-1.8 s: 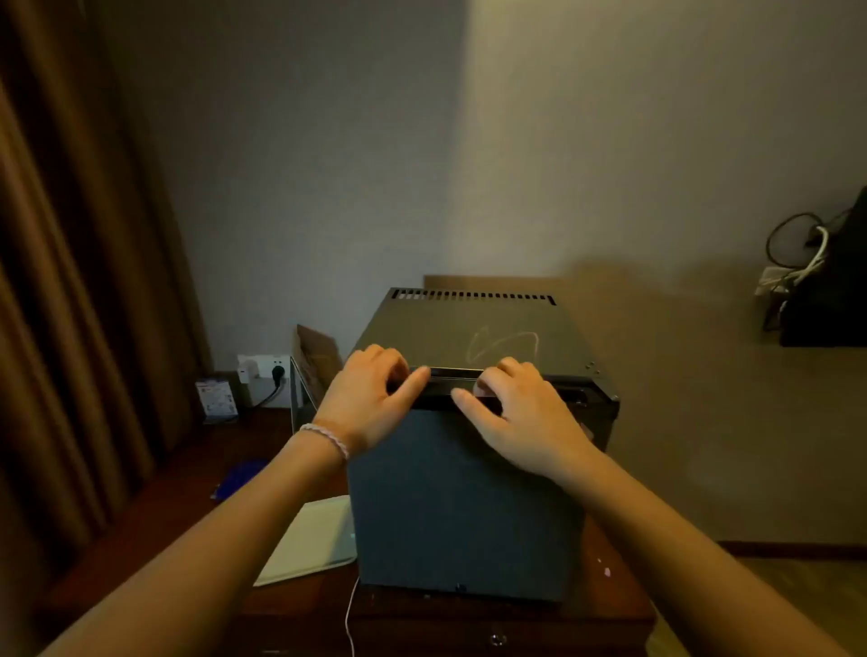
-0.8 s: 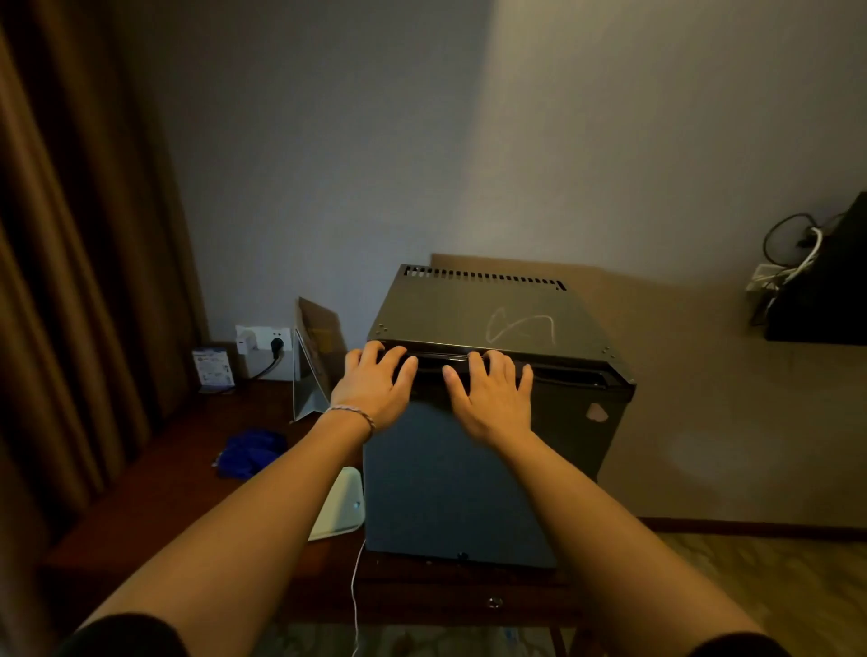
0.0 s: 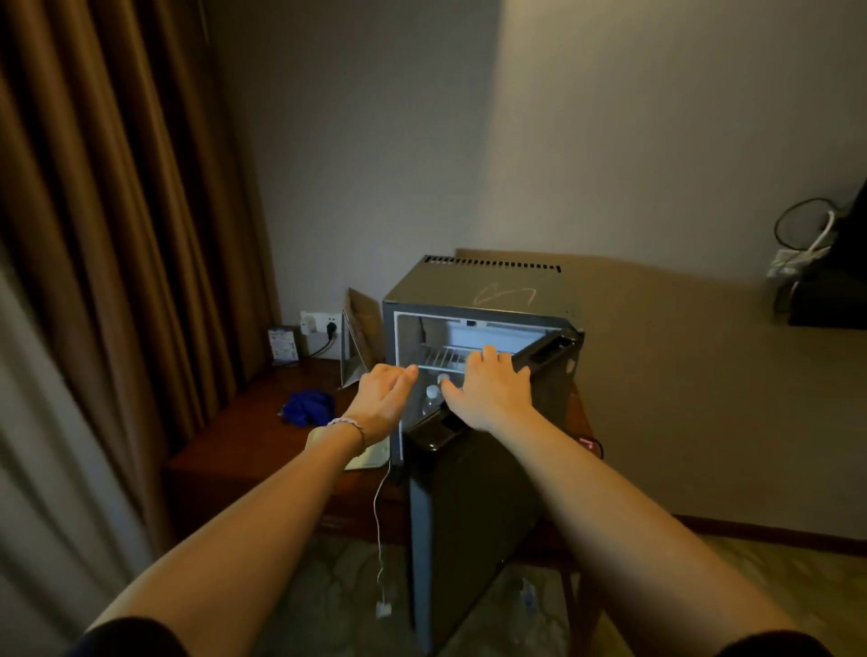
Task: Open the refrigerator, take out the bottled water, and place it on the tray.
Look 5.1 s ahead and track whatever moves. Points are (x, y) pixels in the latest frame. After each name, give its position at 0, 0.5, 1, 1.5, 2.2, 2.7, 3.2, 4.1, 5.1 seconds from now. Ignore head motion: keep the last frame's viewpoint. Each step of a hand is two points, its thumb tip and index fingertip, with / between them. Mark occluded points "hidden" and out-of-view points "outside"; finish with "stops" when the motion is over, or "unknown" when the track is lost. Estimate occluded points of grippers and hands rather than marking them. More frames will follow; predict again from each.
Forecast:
mini fridge door: (485, 488) (599, 573) (679, 549) (653, 505) (523, 374) stops
clear water bottle with white label: hidden hidden (431, 406) (431, 406) (431, 406) (431, 406) (431, 406) (429, 418) (345, 439)
clear water bottle with red label: hidden (491, 423) (491, 423) (491, 423) (491, 423) (491, 423) (491, 423) (485, 429) (383, 439)
left hand: (412, 366)/(407, 399) (490, 403)/(482, 436) (529, 423)/(510, 440) (474, 415)/(457, 408) (425, 393)/(414, 387) (446, 403)/(433, 388) (458, 391)/(446, 375) (450, 399)/(434, 388) (342, 399)/(343, 395)
right hand: (441, 376)/(472, 364) (544, 440)/(568, 414) (623, 435)/(664, 385) (561, 412)/(604, 365) (452, 404)/(472, 392) (466, 408)/(480, 391) (471, 396)/(485, 383) (476, 391)/(479, 391) (370, 404)/(371, 396)

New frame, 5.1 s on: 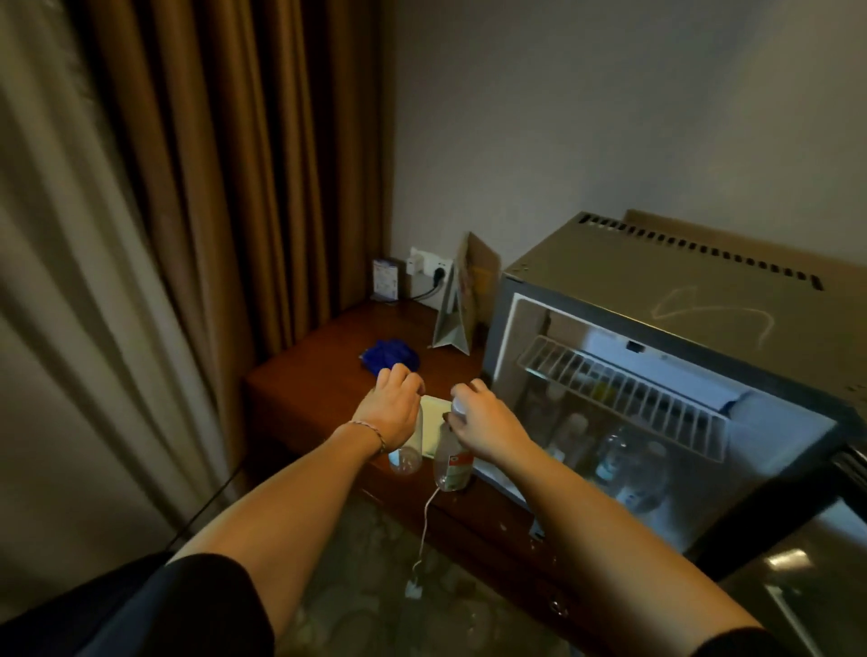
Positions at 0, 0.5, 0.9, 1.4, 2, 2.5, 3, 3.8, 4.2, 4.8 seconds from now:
clear water bottle with white label: (406, 444) (375, 392) (373, 389) hidden hidden hidden (398, 375) stops
clear water bottle with red label: (455, 454) (420, 408) (422, 412) (421, 403) (421, 389) (418, 388) (422, 378) stops
left hand: (415, 393)/(420, 385) (390, 353)/(391, 356) (391, 361)/(393, 362) (398, 363)/(403, 363) (403, 348)/(407, 348) (407, 352)/(412, 344) (400, 344)/(401, 324) (558, 469)/(546, 445) (581, 454)/(584, 424) (595, 442)/(599, 416)
right hand: (448, 413)/(453, 400) (414, 371)/(417, 362) (417, 380)/(424, 368) (421, 374)/(426, 362) (419, 354)/(428, 348) (409, 354)/(423, 344) (415, 363)/(432, 348) (601, 493)/(624, 483) (614, 476)/(642, 460) (620, 455)/(656, 441)

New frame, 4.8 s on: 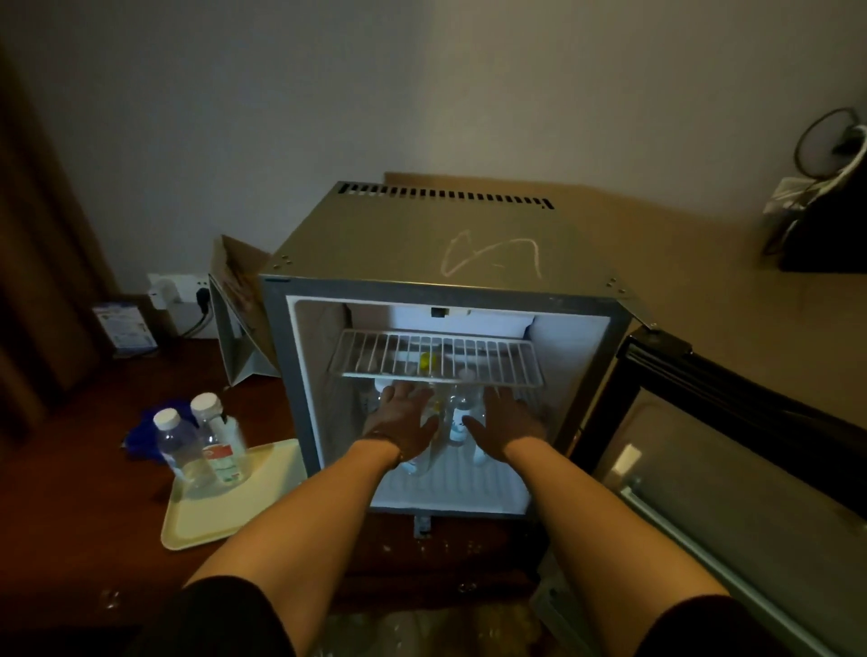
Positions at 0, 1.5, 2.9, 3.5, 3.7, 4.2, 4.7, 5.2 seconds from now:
clear water bottle with white label: (413, 440) (320, 514) (164, 490) (176, 483) stops
clear water bottle with white label: (488, 436) (377, 488) (217, 475) (219, 477) (217, 476) (218, 469) stops
left hand: (437, 417)/(431, 388) (314, 469)/(305, 462) (162, 449)/(161, 436) (171, 443)/(172, 433) (166, 439)/(170, 420) (166, 439)/(164, 418) (303, 461)/(295, 446) (426, 466)/(407, 444)
right hand: (463, 418)/(485, 388) (360, 463)/(367, 456) (189, 448)/(197, 436) (189, 451)/(195, 433) (184, 447)/(197, 418) (183, 457)/(205, 430) (330, 471)/(353, 449) (454, 473)/(470, 444)

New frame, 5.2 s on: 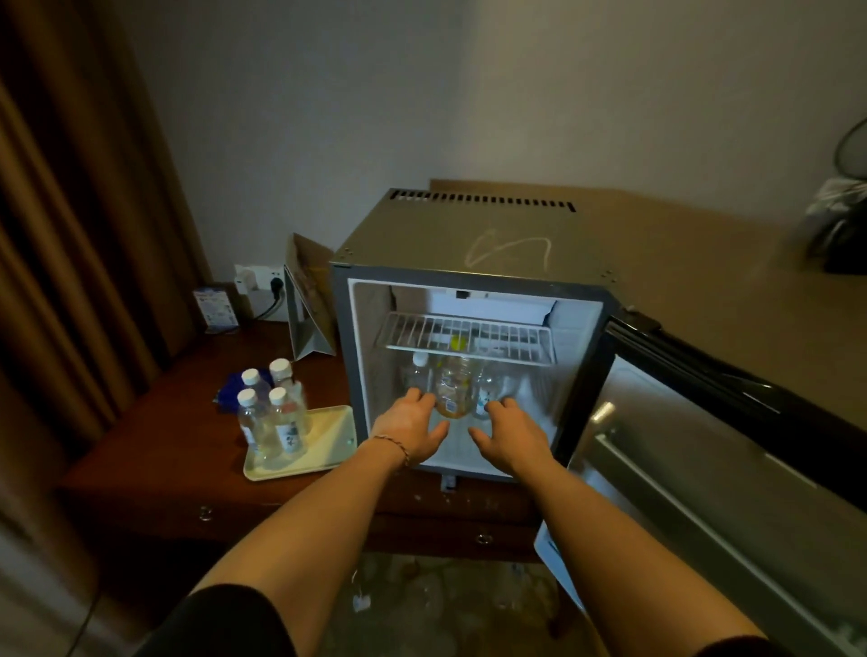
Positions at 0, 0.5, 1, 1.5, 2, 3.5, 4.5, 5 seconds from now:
clear water bottle without label: (417, 375) (417, 375) (417, 375) (421, 394) (427, 430) (181, 444) (197, 432) (186, 425)
clear water bottle with white label: (488, 387) (488, 387) (488, 387) (481, 396) (467, 445) (215, 438) (223, 425) (217, 418)
left hand: (448, 419)/(434, 404) (437, 395)/(423, 368) (437, 374)/(426, 352) (426, 372)/(425, 363) (420, 402)/(422, 389) (161, 410)/(162, 405) (179, 395)/(180, 387) (175, 380)/(164, 371)
right hand: (470, 427)/(486, 407) (465, 401)/(482, 381) (476, 385)/(481, 366) (474, 380)/(475, 372) (458, 415)/(460, 402) (194, 409)/(194, 404) (201, 393)/(203, 388) (197, 389)/(206, 377)

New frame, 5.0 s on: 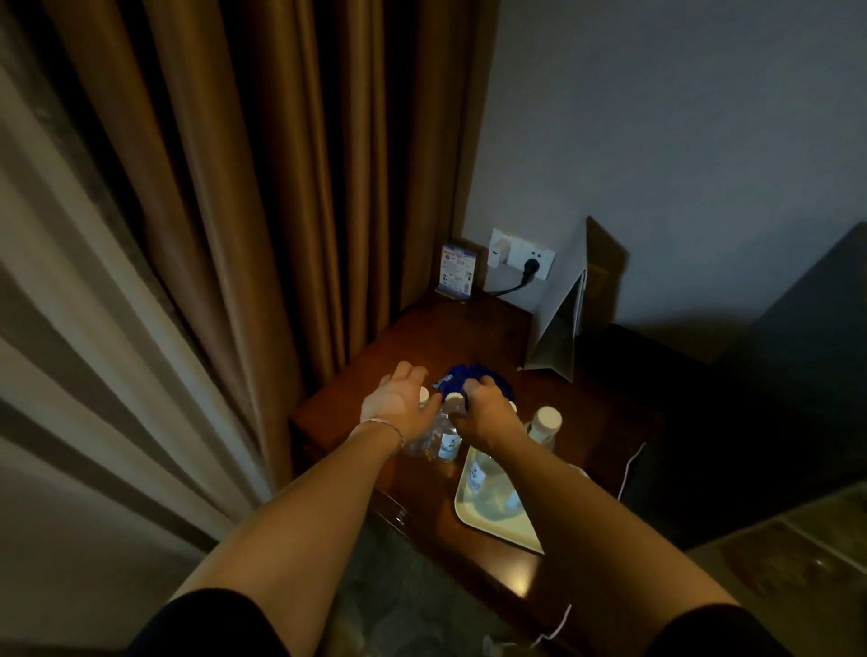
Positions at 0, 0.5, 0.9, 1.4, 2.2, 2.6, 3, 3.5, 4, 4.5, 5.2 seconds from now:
clear water bottle with white label: hidden hidden (793, 565) (793, 565) hidden hidden (733, 529) (746, 620) outside (460, 618) (400, 489)
yellow-capped drink bottle: (789, 549) (789, 549) (789, 549) (789, 549) (789, 549) (789, 549) (789, 556) outside outside outside (444, 496)
left hand: (438, 392)/(425, 369) (541, 491)/(522, 461) outside/(728, 623) outside/(812, 637) (816, 583)/(790, 497) (803, 549)/(786, 483) (778, 528)/(771, 493) (805, 581)/(776, 563) (748, 656)/(727, 645) (484, 555)/(473, 544) (413, 441)/(409, 439)
right hand: (454, 410)/(464, 394) (550, 512)/(560, 484) outside outside (841, 599)/outside (811, 559)/(865, 533) (829, 545)/(848, 531) outside outside (599, 634)/(614, 637) (438, 464)/(443, 458)

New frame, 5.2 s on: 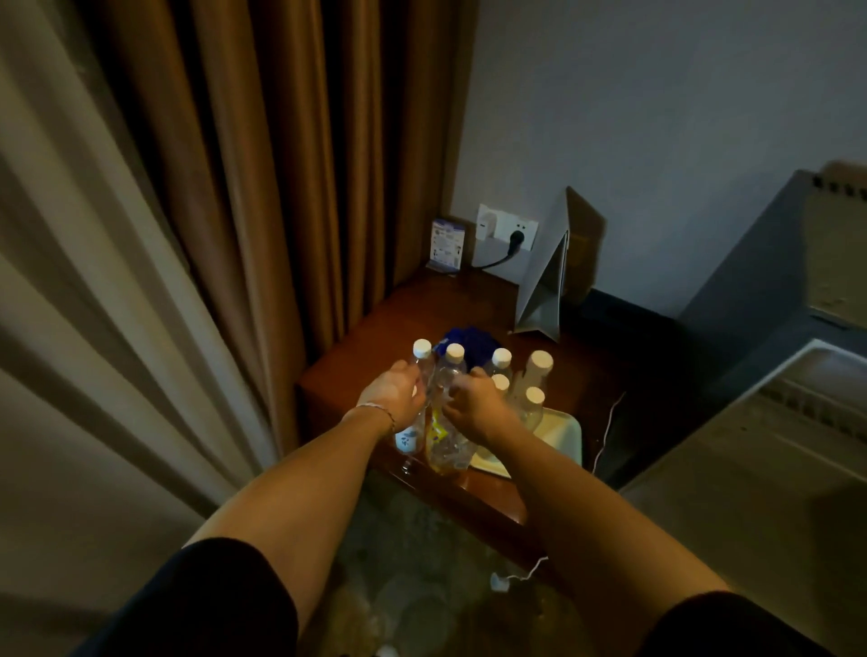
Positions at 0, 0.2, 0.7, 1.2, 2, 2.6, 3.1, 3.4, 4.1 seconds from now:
clear water bottle with white label: (528, 413) (528, 413) (528, 413) (528, 413) (528, 413) (504, 423) (507, 427) (511, 430) (522, 462)
clear water bottle with white label: (409, 427) (409, 428) (402, 415) (403, 415) (403, 416) (404, 411) (405, 411) (406, 414) (425, 459)
yellow-capped drink bottle: (450, 433) (445, 429) (439, 421) stops
left hand: (421, 382)/(416, 382) (425, 387)/(422, 384) (419, 379)/(416, 377) (422, 378)/(416, 372) (419, 381)/(408, 365) (420, 382)/(414, 376) (422, 381)/(415, 373) (420, 384)/(416, 375) (439, 422)/(431, 411)
right hand: (445, 400)/(448, 395) (437, 387)/(442, 382) (437, 388)/(438, 379) (441, 382)/(444, 378) (496, 396)/(502, 368) (487, 386)/(494, 364) (498, 402)/(502, 369) (521, 407)/(517, 391) (549, 445)/(542, 431)

